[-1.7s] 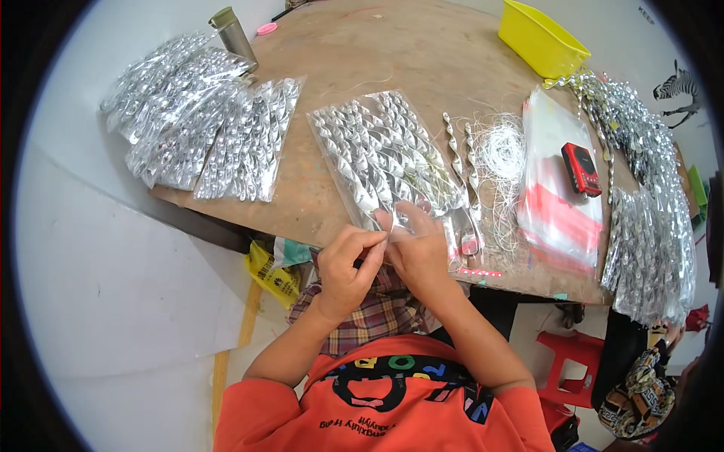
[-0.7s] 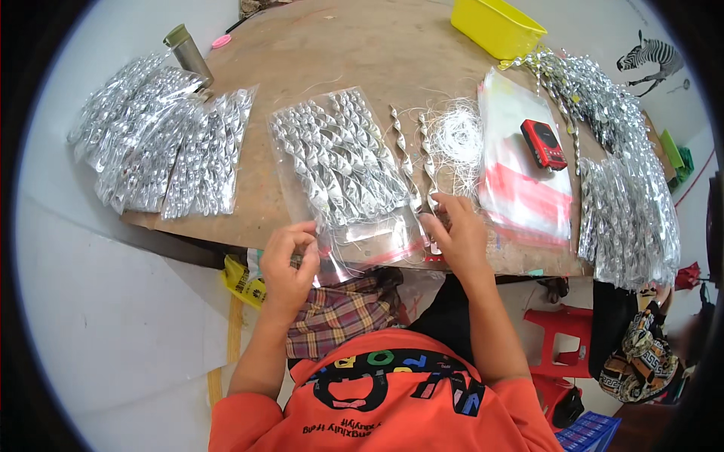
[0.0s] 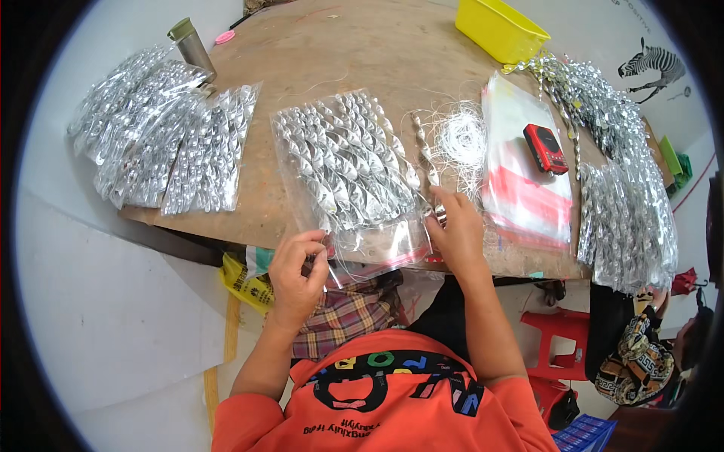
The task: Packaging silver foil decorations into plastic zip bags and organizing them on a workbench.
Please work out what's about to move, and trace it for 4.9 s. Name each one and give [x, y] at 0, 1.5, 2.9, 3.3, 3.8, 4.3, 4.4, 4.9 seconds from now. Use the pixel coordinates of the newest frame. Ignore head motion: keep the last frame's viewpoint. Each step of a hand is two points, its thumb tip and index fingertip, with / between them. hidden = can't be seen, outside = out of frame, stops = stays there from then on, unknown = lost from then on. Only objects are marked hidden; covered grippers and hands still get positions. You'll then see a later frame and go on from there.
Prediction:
clear zip bag of silver foil spirals: [348, 181] [351, 197] [351, 197] [351, 197] [351, 197] [341, 193] [341, 191] [339, 186]
pair of twisted silver foil spirals: [419, 175] [402, 249] [401, 259] [427, 319] [400, 298] [376, 267] [366, 259] hidden
left hand: [321, 254]/[319, 250] [419, 243]/[430, 228] [427, 257]/[421, 233] [456, 332]/[460, 325] [415, 302]/[431, 290] [354, 287]/[336, 269] [348, 278]/[334, 260] [352, 281]/[351, 275]
right hand: [432, 219]/[438, 190] [451, 303]/[440, 279] [451, 331]/[441, 316] [492, 358]/[484, 340] [463, 346]/[450, 336] [422, 310]/[411, 281] [410, 304]/[397, 274] [363, 239]/[366, 208]

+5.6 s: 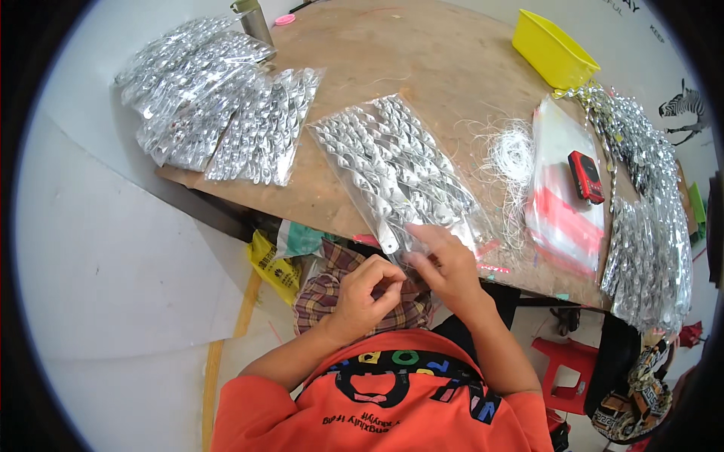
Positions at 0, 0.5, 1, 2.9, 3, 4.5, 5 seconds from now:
clear zip bag of silver foil spirals: [398, 181] [397, 179] [399, 181] [410, 195] [411, 198] [524, 147] [495, 130]
left hand: [396, 284]/[398, 279] [387, 236]/[388, 210] [399, 236]/[402, 204] [421, 162]/[433, 145] [418, 158]/[431, 141] [453, 111]/[458, 110] [461, 183]/[441, 98]
right hand: [418, 252]/[416, 225] [396, 260]/[393, 222] [463, 257]/[461, 245] [449, 280]/[438, 285] [458, 279]/[450, 283] [663, 146]/[659, 97] [622, 107]/[606, 100]

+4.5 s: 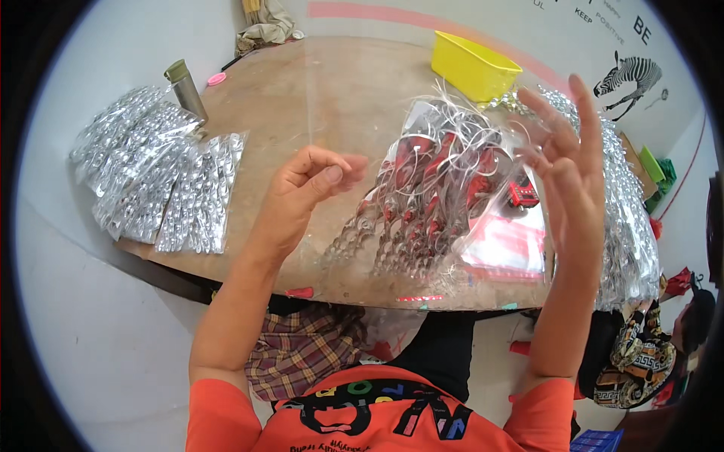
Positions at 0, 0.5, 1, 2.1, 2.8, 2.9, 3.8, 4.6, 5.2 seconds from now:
clear zip bag of silver foil spirals: [421, 181] [388, 173] [399, 178] [397, 184] [352, 220] [341, 228] [331, 239] [327, 250] [347, 262]
left hand: [336, 169]/[344, 166] [356, 233]/[331, 155] [353, 216]/[350, 198] [350, 245]/[349, 203] [330, 216]/[326, 199] [323, 214]/[317, 198] [330, 311]/[345, 316] [334, 319]/[339, 314] [346, 341]/[342, 328]
right hand: [557, 141]/[559, 85] [502, 116]/[484, 114] [483, 167]/[508, 120] [442, 229]/[461, 170] [406, 197]/[411, 172] [395, 210]/[405, 183] [399, 310]/[393, 290] [411, 310]/[406, 284] [385, 336]/[382, 323]

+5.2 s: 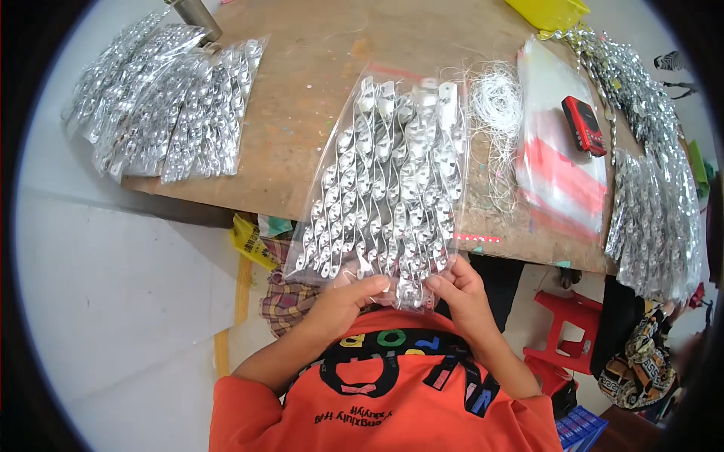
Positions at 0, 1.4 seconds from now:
left hand: [382, 280]/[377, 262] [398, 271]/[399, 258]

